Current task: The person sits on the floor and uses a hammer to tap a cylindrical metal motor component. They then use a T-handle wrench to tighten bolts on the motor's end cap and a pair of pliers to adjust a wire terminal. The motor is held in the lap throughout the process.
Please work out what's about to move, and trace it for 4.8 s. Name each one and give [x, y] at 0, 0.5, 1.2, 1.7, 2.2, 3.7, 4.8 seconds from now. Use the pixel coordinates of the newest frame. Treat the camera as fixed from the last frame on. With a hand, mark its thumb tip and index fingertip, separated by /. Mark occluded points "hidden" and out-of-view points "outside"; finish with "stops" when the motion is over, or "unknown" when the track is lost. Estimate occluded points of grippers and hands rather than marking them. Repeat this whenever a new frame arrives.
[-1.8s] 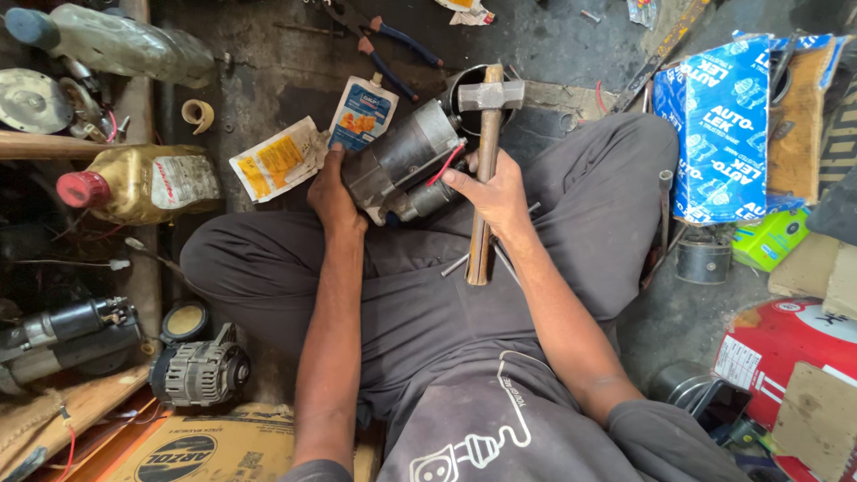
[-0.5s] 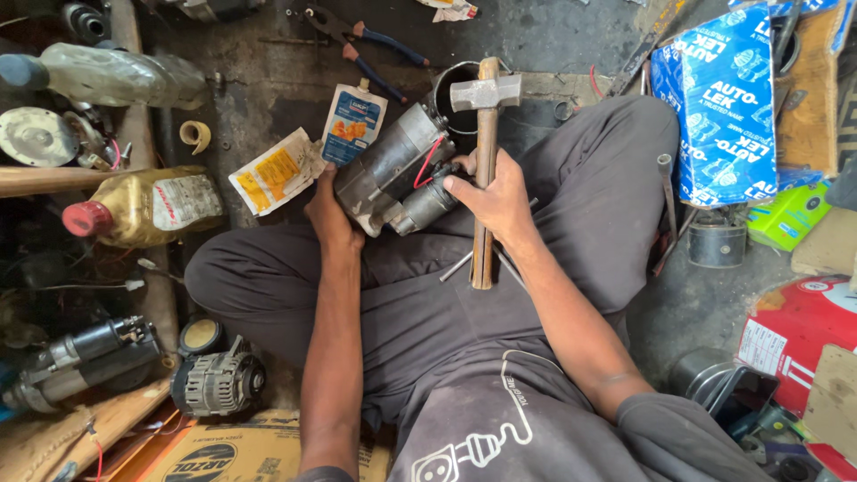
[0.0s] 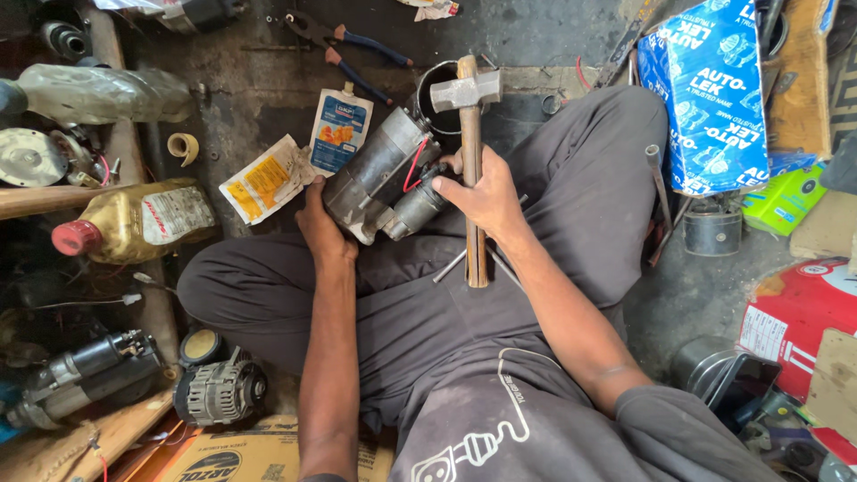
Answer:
grey starter motor with red wire: [387, 178] [391, 179] [400, 178] [393, 182] [390, 180] [403, 171] [404, 164]
wooden-handled hammer: [471, 151] [471, 156] [469, 113] [470, 106] [473, 100] [472, 149] [480, 135]
left hand: [317, 177]/[327, 181] [321, 174]/[312, 191] [328, 177]/[307, 212] [324, 177]/[320, 193] [320, 177]/[328, 178] [328, 168]/[335, 163] [333, 170]/[316, 196]
right hand: [437, 184]/[459, 169] [440, 180]/[455, 168] [453, 127]/[457, 109] [451, 127]/[453, 101] [449, 129]/[459, 109] [463, 170]/[492, 167] [475, 159]/[501, 150]

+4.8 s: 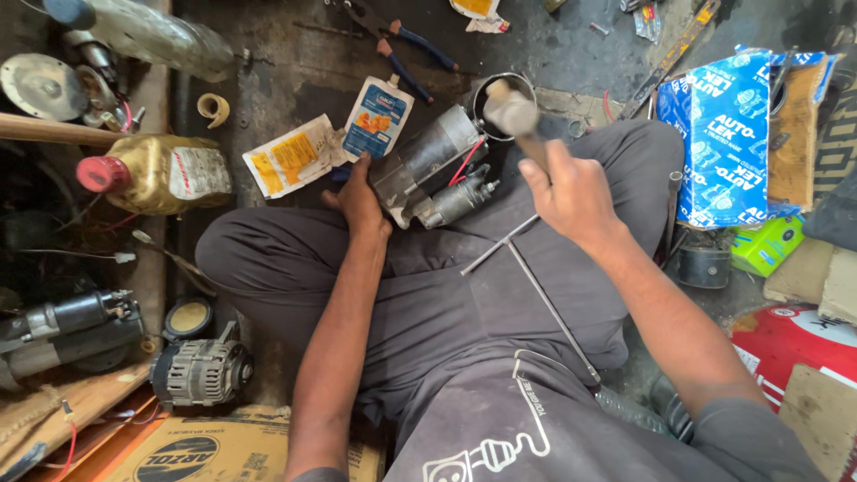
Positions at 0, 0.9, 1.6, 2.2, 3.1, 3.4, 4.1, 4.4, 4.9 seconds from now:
wooden-handled hammer: [532, 145] [537, 153] [537, 136] [529, 143] [531, 148] [523, 150] [541, 138] [523, 144] [567, 120]
left hand: [365, 160]/[335, 186] [368, 157]/[342, 173] [368, 156]/[349, 167] [367, 159]/[330, 187] [368, 164]/[336, 191] [369, 161]/[359, 170] [370, 164]/[375, 158] [369, 162]/[377, 157] [373, 160]/[359, 168]
right hand: [524, 165]/[548, 161] [531, 170]/[554, 171] [528, 154]/[554, 159] [527, 162]/[553, 161] [525, 166]/[548, 168] [518, 169]/[545, 170] [535, 164]/[560, 166] [519, 167]/[548, 166] [562, 144]/[588, 144]

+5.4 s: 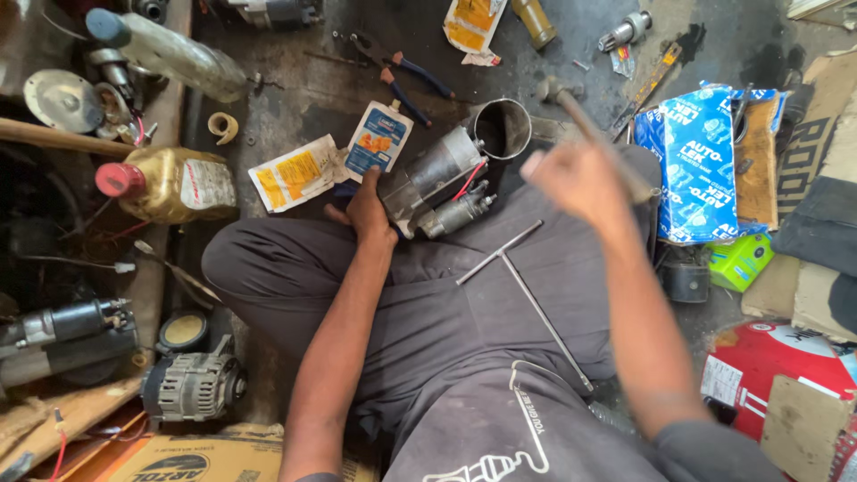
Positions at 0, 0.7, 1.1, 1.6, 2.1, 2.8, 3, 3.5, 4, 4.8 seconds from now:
grey starter motor with red wire: [435, 185] [482, 164] [556, 113] [554, 112] [554, 109] [549, 105] [551, 108] [544, 104] [549, 114] [541, 115]
wooden-handled hammer: [589, 131] [606, 137] stops
left hand: [372, 171]/[375, 169] [427, 130]/[453, 122] [539, 128]/[530, 59] [565, 133]/[568, 60] [567, 137]/[557, 74] [555, 126]/[550, 62] [550, 101]/[545, 59] [548, 103]/[545, 79] [562, 151]/[547, 78] [561, 137]/[552, 77]
right hand: [532, 174]/[547, 170] [509, 197]/[531, 169] [553, 150]/[585, 122] [525, 149]/[565, 139] [574, 110]/[581, 89] [556, 104]/[571, 78] [561, 100]/[559, 79] [555, 99]/[564, 77] [577, 110]/[565, 81] [575, 141]/[587, 102]

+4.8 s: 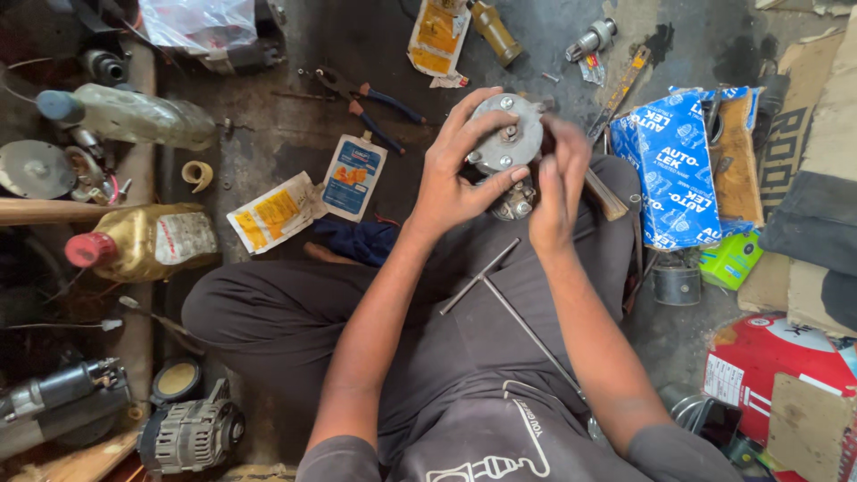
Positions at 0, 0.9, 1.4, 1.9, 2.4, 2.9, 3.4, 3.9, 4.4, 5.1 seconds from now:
grey starter motor with red wire: [506, 147] [510, 151] [495, 248] [479, 225] [435, 217] [421, 207] [424, 209] [427, 212] stops
left hand: [527, 170]/[509, 114] [482, 220]/[475, 114] [492, 252]/[471, 192] [475, 232]/[435, 196] [440, 232]/[415, 185] [354, 200]/[358, 193] [373, 206]/[376, 199] [369, 205]/[371, 197] [381, 210]/[379, 202] [377, 197]/[378, 196]
right hand: [545, 168]/[553, 126] [485, 192]/[521, 165] [528, 258]/[530, 222] [512, 238]/[503, 219] [460, 233]/[458, 212] [448, 237]/[445, 220] [448, 237]/[448, 207] [455, 237]/[453, 213] [459, 240]/[454, 203] [477, 181]/[473, 166]

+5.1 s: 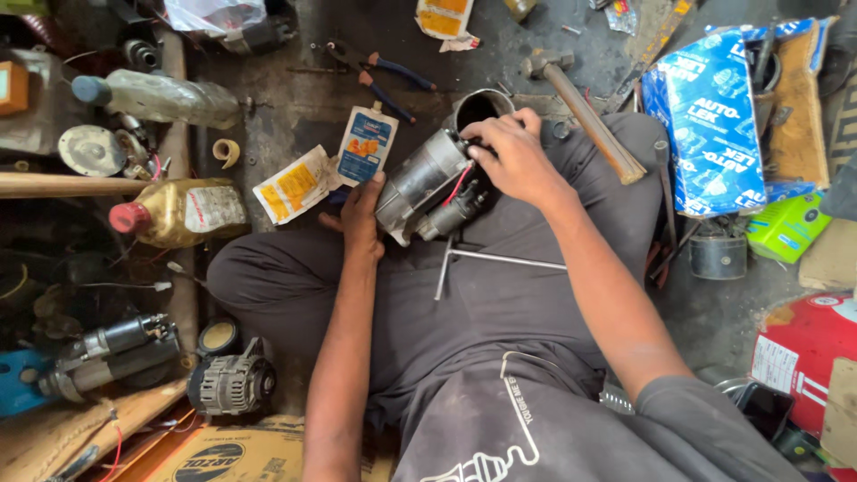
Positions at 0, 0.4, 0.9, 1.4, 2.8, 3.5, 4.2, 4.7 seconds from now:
grey starter motor with red wire: [431, 189] [433, 181] [438, 206] [427, 186] [438, 196] [452, 217] [450, 228] [452, 225]
left hand: [379, 172]/[383, 172] [373, 178]/[379, 177] [374, 169]/[377, 170] [373, 179]/[327, 212] [381, 175]/[388, 174] [400, 203]/[403, 201] [400, 220]/[397, 219] [400, 198]/[396, 193]
right hand: [473, 152]/[467, 136] [476, 143]/[479, 135] [494, 173]/[511, 167] [455, 216]/[463, 191] [462, 215]/[477, 202] [515, 206]/[512, 176] [498, 199]/[494, 183] [492, 192]/[495, 182]

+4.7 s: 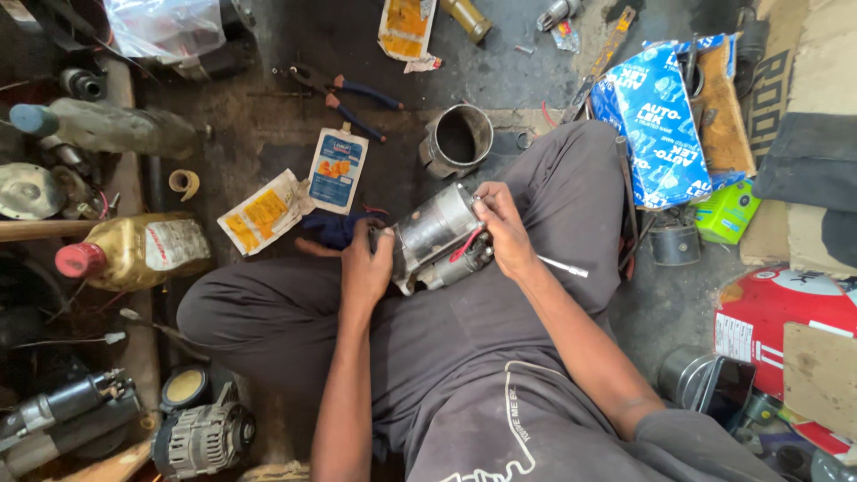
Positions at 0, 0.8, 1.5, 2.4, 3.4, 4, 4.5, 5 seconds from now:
grey starter motor with red wire: [439, 238] [425, 202] [428, 199] stops
left hand: [385, 217]/[378, 212] [374, 199]/[379, 210] [375, 199]/[378, 201] [378, 197]/[380, 209] [383, 197]/[379, 202] [386, 198]/[379, 208] [386, 201]/[378, 207] [387, 194]/[377, 199]
right hand: [476, 202]/[477, 192] [455, 195]/[478, 175] [455, 188]/[479, 175] [454, 200]/[465, 177] stops

